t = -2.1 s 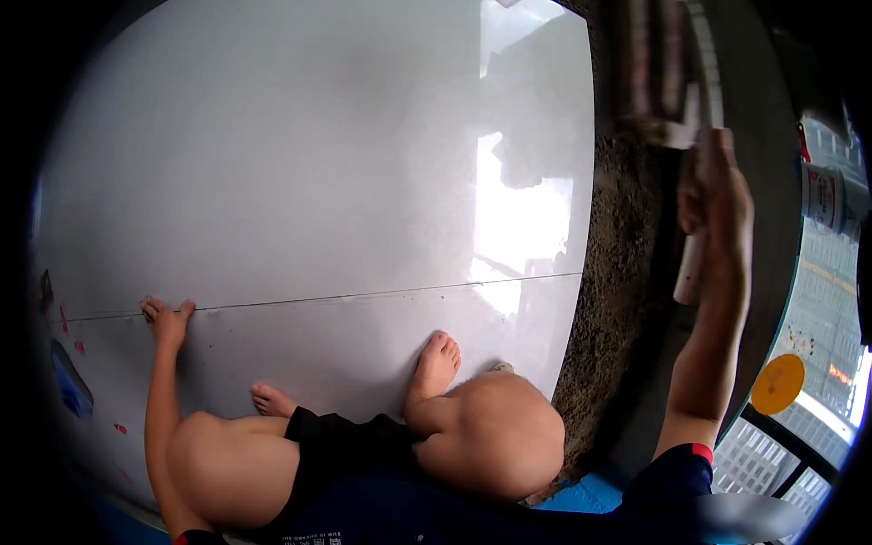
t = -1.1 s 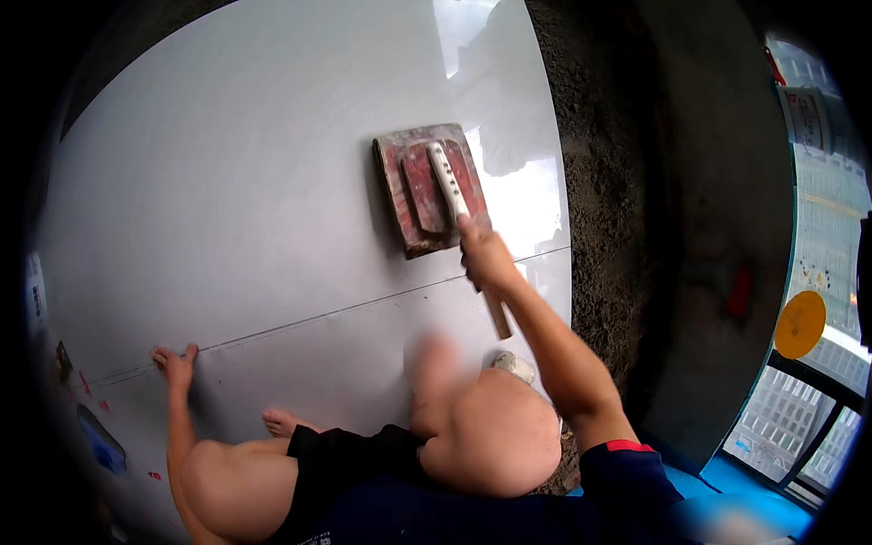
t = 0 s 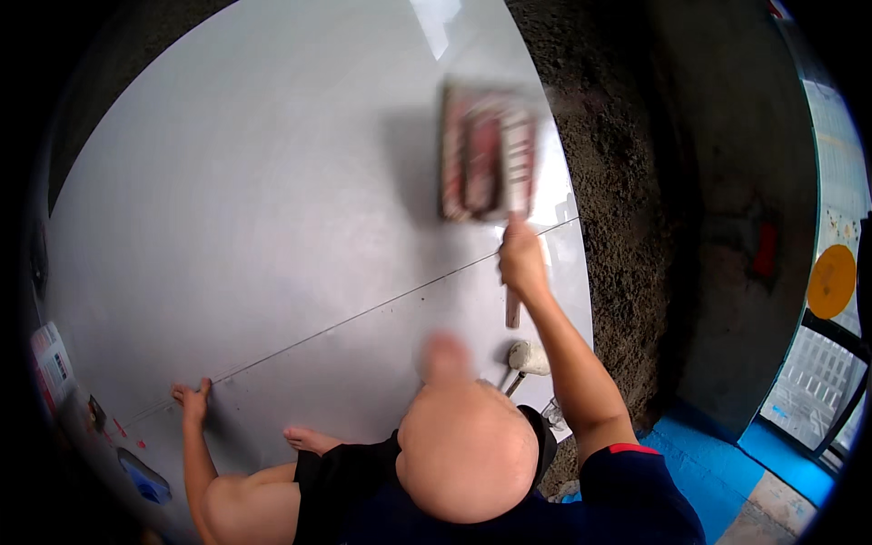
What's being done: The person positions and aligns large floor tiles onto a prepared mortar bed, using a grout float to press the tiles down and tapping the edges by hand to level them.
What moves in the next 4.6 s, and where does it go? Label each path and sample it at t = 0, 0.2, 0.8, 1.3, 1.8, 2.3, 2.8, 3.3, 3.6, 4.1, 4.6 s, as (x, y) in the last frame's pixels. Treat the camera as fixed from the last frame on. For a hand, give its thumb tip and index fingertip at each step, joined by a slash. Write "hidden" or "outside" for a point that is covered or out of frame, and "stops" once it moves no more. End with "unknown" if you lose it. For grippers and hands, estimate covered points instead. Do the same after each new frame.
red tile-beating float with white handle: (488, 153) (430, 185) (475, 107) (422, 141) (404, 147) (404, 147) (404, 147) (410, 135) outside (318, 132) outside
left hand: (208, 379)/(174, 384) (205, 381)/(175, 368) (409, 312)/(359, 249) stops
right hand: (528, 198)/(510, 229) (456, 232)/(456, 258) (530, 175)/(512, 205) (443, 181)/(435, 204) (582, 231)/(589, 244) (589, 232)/(585, 224) (593, 222)/(587, 217) (442, 169)/(448, 195) (622, 65)/(602, 94) (346, 134)/(368, 170) outside

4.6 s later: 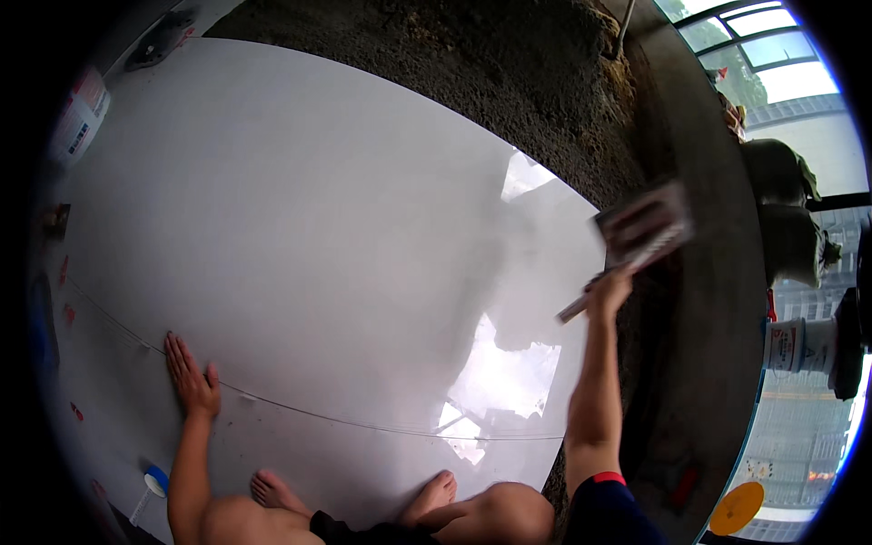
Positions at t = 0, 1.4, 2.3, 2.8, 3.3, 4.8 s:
red tile-beating float with white handle: (643, 226) (329, 263) (475, 126) (318, 297) hidden (365, 162)
left hand: (207, 363)/(178, 338) (220, 349)/(184, 326) (225, 345)/(192, 322) (231, 318)/(193, 303) (193, 227)/(157, 232) (144, 167)/(118, 166)
right hand: (642, 252)/(621, 261) (384, 282)/(407, 313) (433, 280)/(423, 297) (355, 329)/(376, 359) (586, 128)/(529, 158) (381, 169)/(379, 210)

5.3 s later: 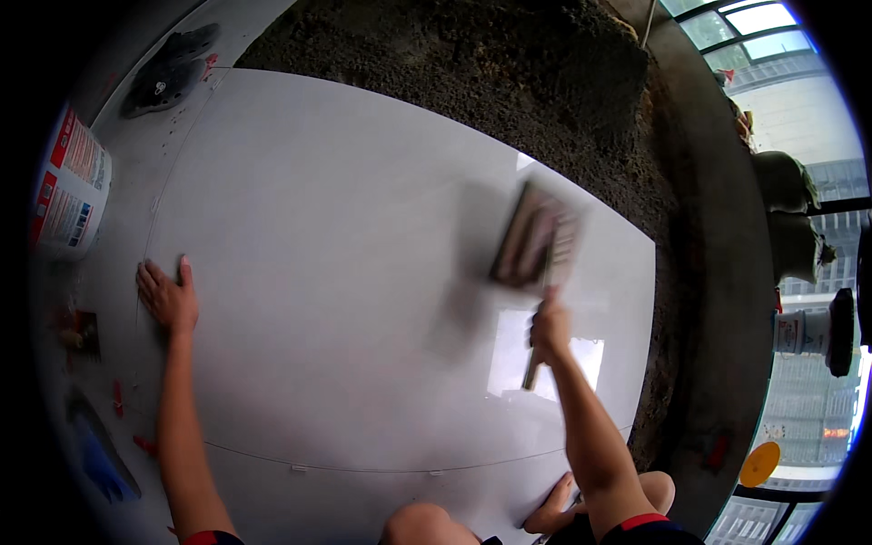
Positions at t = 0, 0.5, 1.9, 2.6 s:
red tile-beating float with white handle: (540, 238) (734, 164) (551, 353) (524, 365)
left hand: (179, 260)/(141, 261) (174, 262)/(137, 260) (426, 417)/(369, 408) (432, 417)/(378, 403)
right hand: (578, 267)/(560, 299) (715, 230)/(680, 245) (593, 386)/(591, 392) (560, 380)/(570, 392)

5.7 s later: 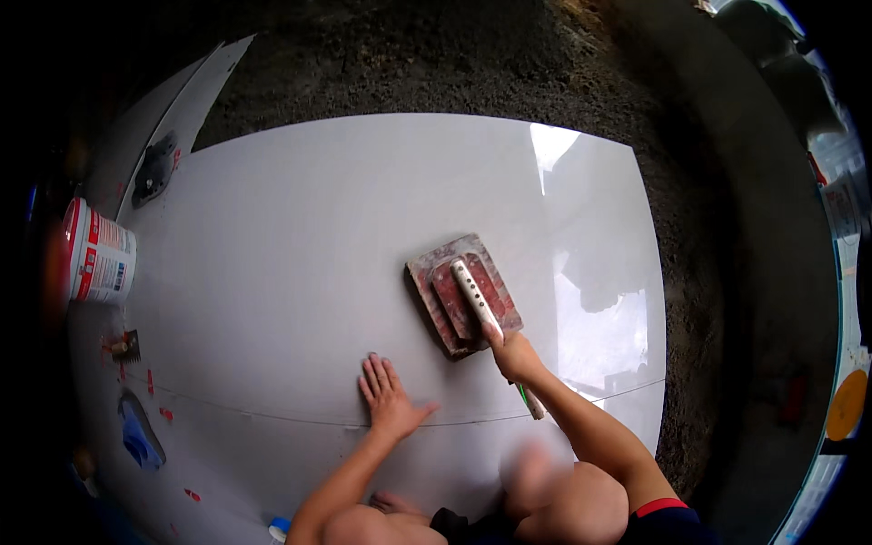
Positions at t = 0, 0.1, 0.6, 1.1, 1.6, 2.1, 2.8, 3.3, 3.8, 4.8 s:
red tile-beating float with white handle: (463, 294) (465, 290) (582, 43) (571, 12) (527, 124) (448, 237) (436, 258) stops
blue and white cap with steel ruler: (279, 529) (279, 529) (279, 529) (279, 529) (279, 529) (279, 529) (279, 529) (281, 502) (546, 337) (644, 185)
left hand: (430, 399)/(377, 357) (400, 339)/(348, 311) (395, 314)/(354, 282) (396, 321)/(355, 286) unknown
right hand: (490, 325)/(499, 353) (489, 308)/(497, 339) (619, 120)/(593, 150) (639, 58)/(628, 100) (607, 151)/(605, 194) (479, 261)/(490, 290) (493, 428)/(507, 431) (461, 437)/(473, 436) (538, 328)/(532, 317) (645, 205)/(658, 212)

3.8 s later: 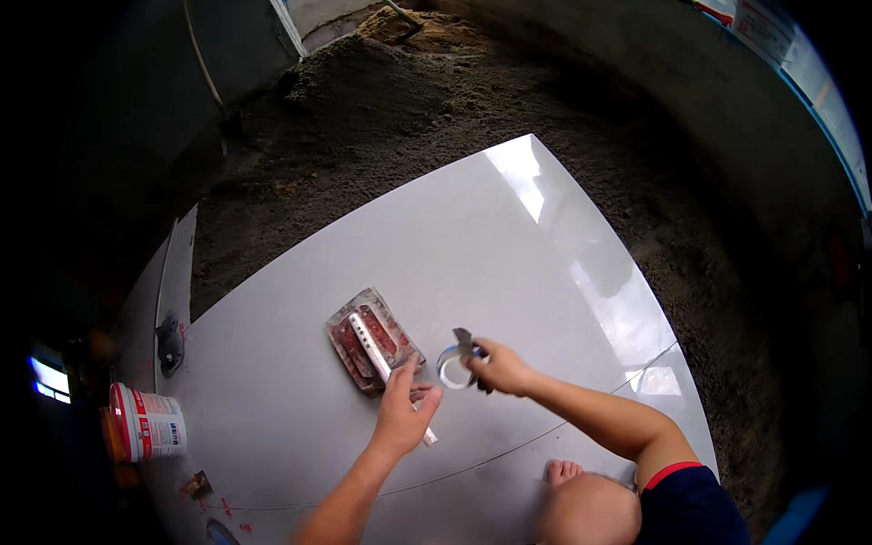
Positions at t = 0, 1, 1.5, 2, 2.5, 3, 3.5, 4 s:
blue and white cap with steel ruler: (456, 367) (548, 167) (556, 187) (479, 248) stops
left hand: (438, 393)/(419, 361) (382, 327)/(348, 296) (385, 323)/(352, 303) (373, 324)/(346, 298) (375, 350)/(351, 316) (482, 425)/(455, 387) (490, 428)/(459, 391) (499, 435)/(467, 392)
right hand: (464, 359)/(466, 350) (555, 185)/(579, 181) (545, 192)/(557, 182) (566, 332)/(577, 306) (627, 407)/(651, 376) (694, 348)/(691, 327) (700, 327)/(695, 322) (703, 322)/(696, 321)

